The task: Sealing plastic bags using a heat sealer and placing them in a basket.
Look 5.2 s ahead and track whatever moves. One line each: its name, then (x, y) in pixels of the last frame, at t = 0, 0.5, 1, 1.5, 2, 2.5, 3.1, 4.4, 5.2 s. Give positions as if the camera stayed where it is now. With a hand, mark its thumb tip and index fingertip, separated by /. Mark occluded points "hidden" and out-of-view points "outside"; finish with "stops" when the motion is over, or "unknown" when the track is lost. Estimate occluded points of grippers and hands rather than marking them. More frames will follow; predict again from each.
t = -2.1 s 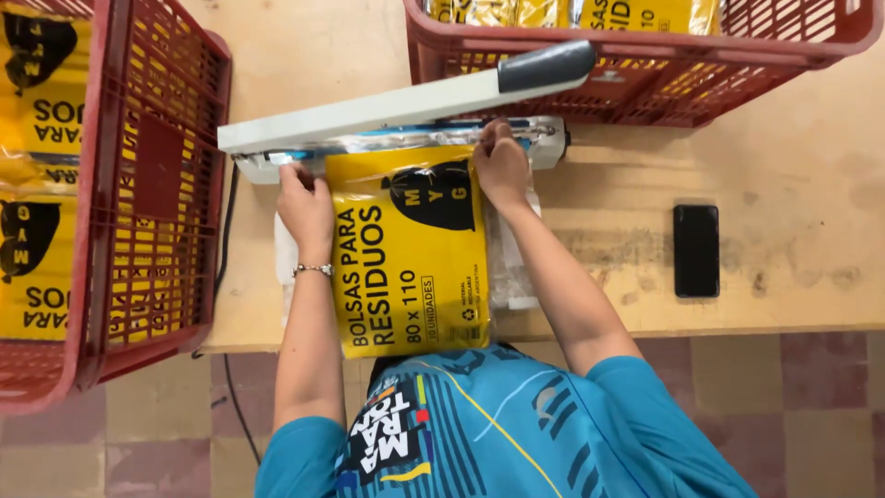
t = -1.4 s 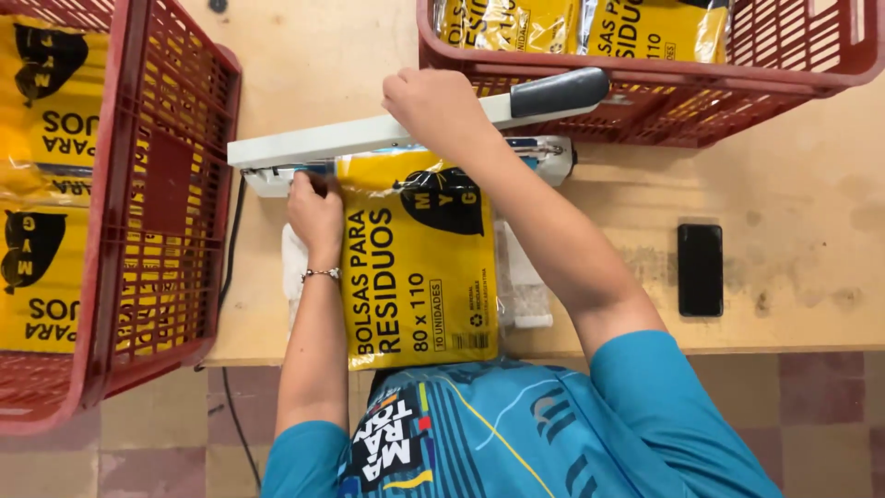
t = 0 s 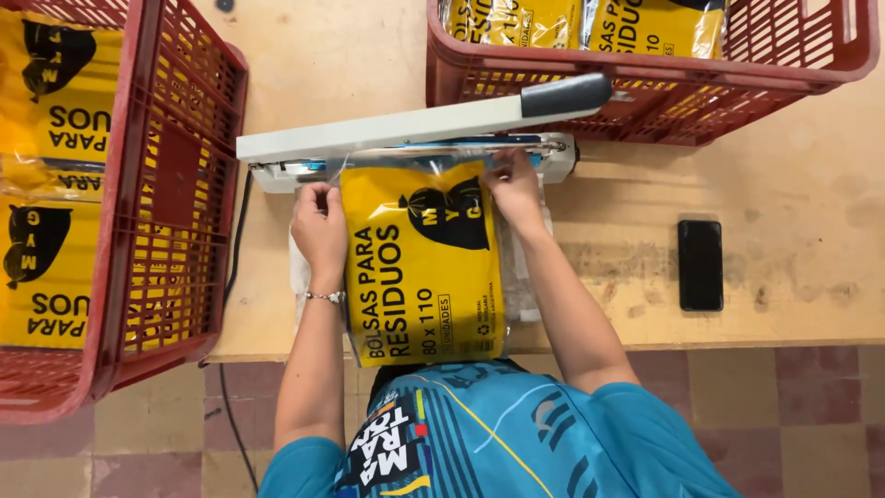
heat sealer lever arm with black handle: (423, 123) (423, 123) (423, 123) (408, 141) (401, 146) (402, 146) (411, 145) (434, 115) (434, 115)
yellow pack of garbage bags: (422, 263) (423, 259) (424, 253) (421, 258) (419, 258) (419, 255) (419, 252) (429, 243) (562, 178)
left hand: (333, 189)/(330, 193) (336, 177)/(328, 183) (337, 173)/(330, 181) (335, 177)/(327, 181) (351, 193)/(334, 187) (369, 239)/(335, 224) (104, 230)/(86, 246) unknown
right hand: (488, 170)/(493, 158) (492, 165)/(493, 161) (462, 165)/(458, 160) (400, 120)/(424, 140) (401, 129)/(417, 138) (406, 133)/(417, 136) (402, 130)/(422, 143) (453, 238)/(503, 229) (660, 243)/(698, 220)

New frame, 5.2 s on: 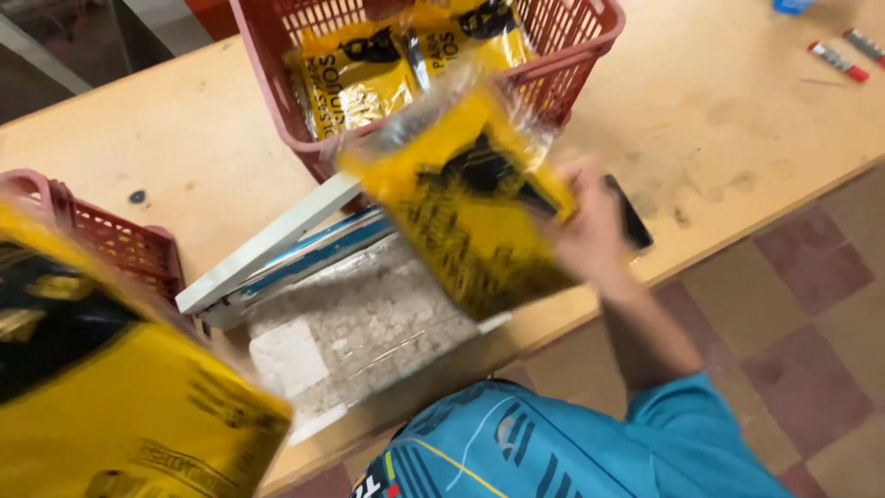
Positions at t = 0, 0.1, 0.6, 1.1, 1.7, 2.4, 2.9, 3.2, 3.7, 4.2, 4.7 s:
heat sealer lever arm with black handle: (325, 201) (325, 201) (325, 201) (325, 201) (325, 201) (340, 219) (336, 230) (334, 231) (340, 226) (341, 229) (354, 232)
yellow pack of garbage bags: (467, 201) (505, 110) (492, 45) stops
yellow pack of garbage bags: hidden hidden (297, 374) (387, 322) (396, 316) (393, 314) (385, 315) stops
yellow pack of garbage bags: hidden hidden hidden (40, 346) (40, 346) (40, 346) (40, 346) (40, 346) (40, 346) (79, 358) (69, 354)
right hand: (537, 212)/(553, 182) (588, 87)/(626, 64) (468, 244)/(410, 192) (407, 268)/(410, 256) (416, 208)/(420, 204) (322, 206)/(349, 212) (328, 212)/(352, 221) (328, 214)/(349, 221) (328, 217)/(350, 221) (331, 215)/(354, 223) (341, 218)/(363, 218)

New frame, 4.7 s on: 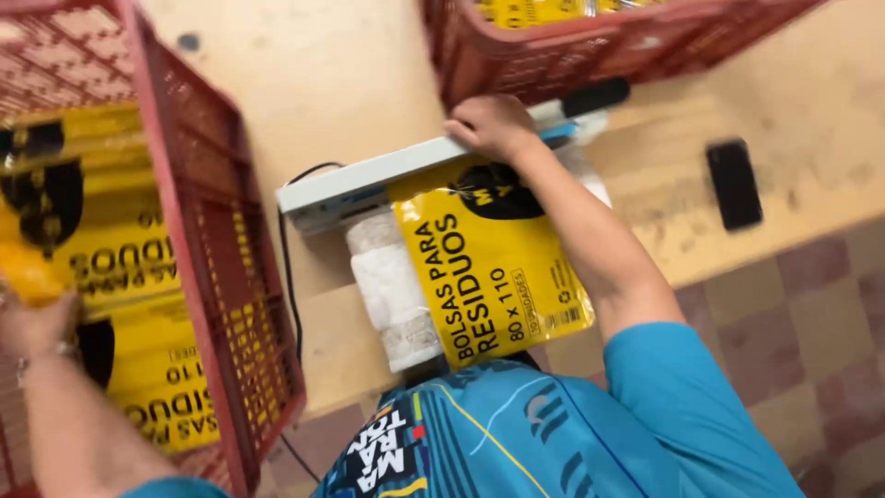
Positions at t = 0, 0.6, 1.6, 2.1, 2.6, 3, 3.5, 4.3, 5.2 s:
heat sealer lever arm with black handle: (456, 147) (467, 104) (467, 104) (467, 104) (467, 104) (467, 104) (467, 104) (432, 141) (444, 138)
yellow pack of garbage bags: (491, 260) (473, 243) outside outside stops
yellow pack of garbage bags: (76, 221) (71, 204) (272, 243) (460, 278) (502, 254) (489, 245) stops
left hand: (75, 287)/(12, 271) (75, 267)/(56, 286) unknown
right hand: (445, 125)/(465, 130) (510, 212)/(561, 177) outside (508, 235)/(504, 190) (538, 207)/(541, 181) (516, 130)/(517, 126) (522, 126)/(528, 131) (443, 105)/(467, 127) (458, 106)/(468, 121)

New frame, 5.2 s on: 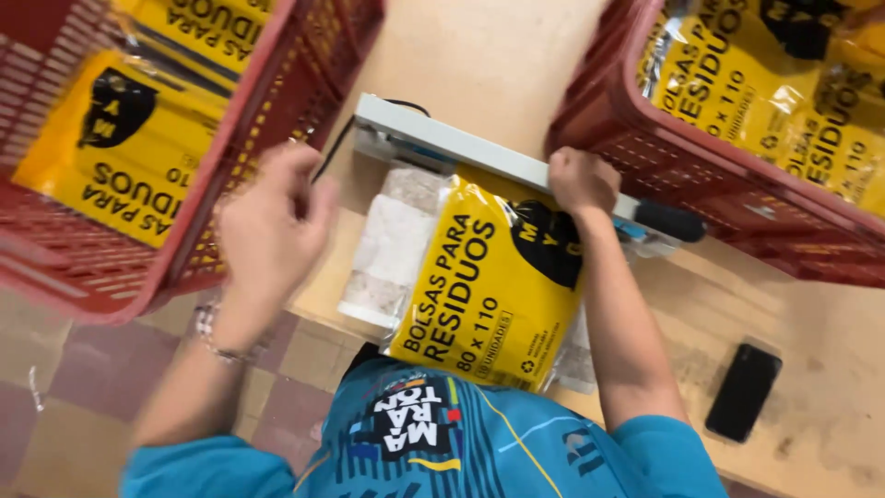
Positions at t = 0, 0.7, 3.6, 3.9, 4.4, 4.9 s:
heat sealer lever arm with black handle: (528, 169) (544, 182) (585, 182) (585, 182) (585, 182) (591, 179)
yellow pack of garbage bags: (124, 149) (153, 154) (475, 287) (469, 281) (483, 276) (484, 268)
left hand: (331, 184)/(317, 160) (212, 50)/(176, 51) (431, 236)/(428, 202) (440, 168)/(435, 162) (433, 152)/(426, 156) (435, 149)/(423, 155)
right hand: (560, 151)/(558, 170) (572, 165)/(565, 180) (549, 275)/(551, 231) (575, 220)/(584, 206) (595, 204)/(598, 206) (564, 131)/(573, 150)

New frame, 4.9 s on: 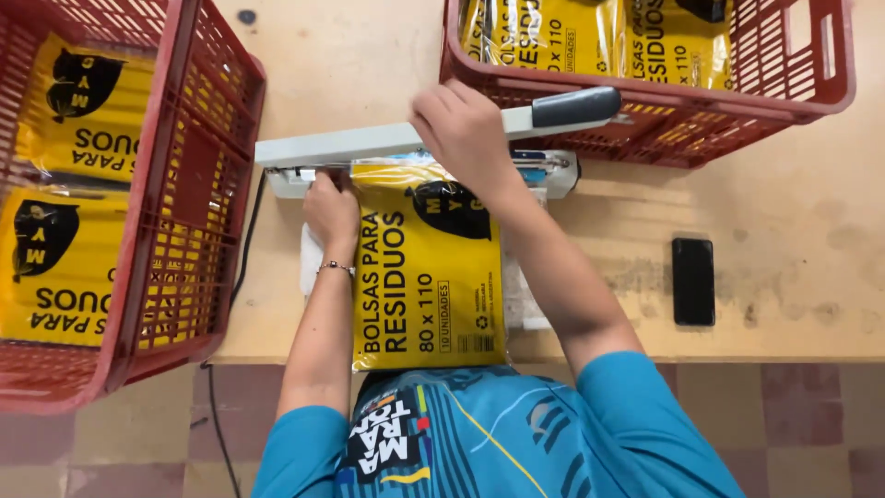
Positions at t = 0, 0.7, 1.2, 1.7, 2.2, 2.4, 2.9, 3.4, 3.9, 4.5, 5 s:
heat sealer lever arm with black handle: (438, 133) (414, 154) (410, 156) (411, 158) (415, 154) (420, 152) (404, 133) stops
yellow pack of garbage bags: (429, 266) (428, 270) (433, 274) (434, 274) (430, 270) (429, 264) (435, 270) (582, 61) (527, 2) stops
yellow pack of garbage bags: (62, 270) (62, 270) (62, 270) (62, 270) (62, 270) (62, 270) (62, 270) (62, 270) (62, 270) (123, 265) (114, 257)
left hand: (342, 175)/(334, 184) (347, 182)/(334, 184) (376, 231)/(352, 234) (396, 243)/(354, 234) (398, 244)/(351, 228) (397, 241)/(352, 229) (395, 256)/(382, 258) (309, 299)/(273, 290) outside (92, 173)/(102, 186) (38, 211)/(49, 205)
right hand: (408, 106)/(424, 120) (411, 131)/(425, 144) (416, 133)/(432, 154) (417, 133)/(432, 151) (415, 124)/(423, 141) (435, 99)/(418, 124) (481, 251)/(512, 222) (670, 141)/(683, 112) outside (386, 258)/(381, 255) (349, 250)/(348, 251)

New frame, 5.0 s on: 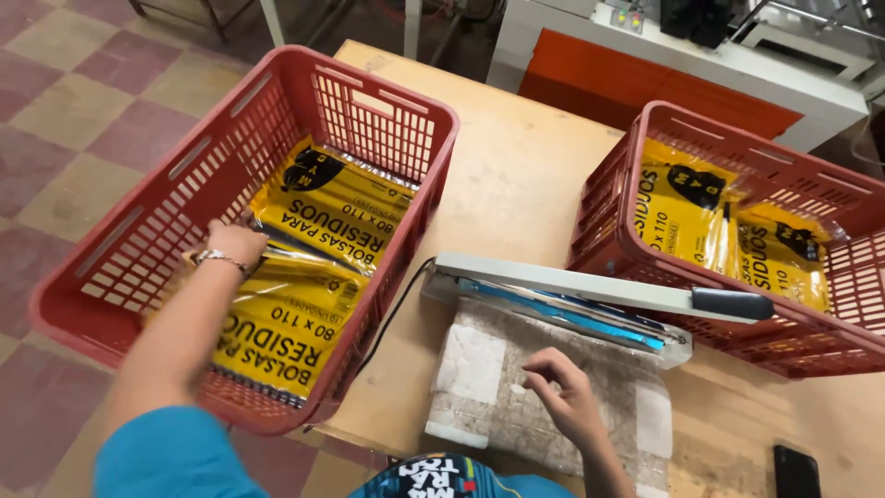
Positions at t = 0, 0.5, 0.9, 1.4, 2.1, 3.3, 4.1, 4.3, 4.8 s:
heat sealer lever arm with black handle: (602, 286) (602, 286) (602, 286) (602, 286) (602, 286) (556, 297) (556, 295) (557, 295) (563, 298)
yellow pack of garbage bags: (277, 311) (329, 340) (557, 450) (547, 404) (541, 390) (541, 407) (544, 402) stops
left hand: (250, 259)/(253, 256) (502, 405)/(471, 403) (584, 467)/(586, 474) (508, 367)/(484, 355) (492, 300)/(483, 303) (509, 344)/(485, 345) (518, 354)/(491, 350) stops
right hand: (527, 373)/(525, 373) (453, 355)/(513, 299) (586, 421)/(591, 419) (616, 380)/(619, 373) (627, 330)/(628, 332) (575, 283)/(577, 305) stops

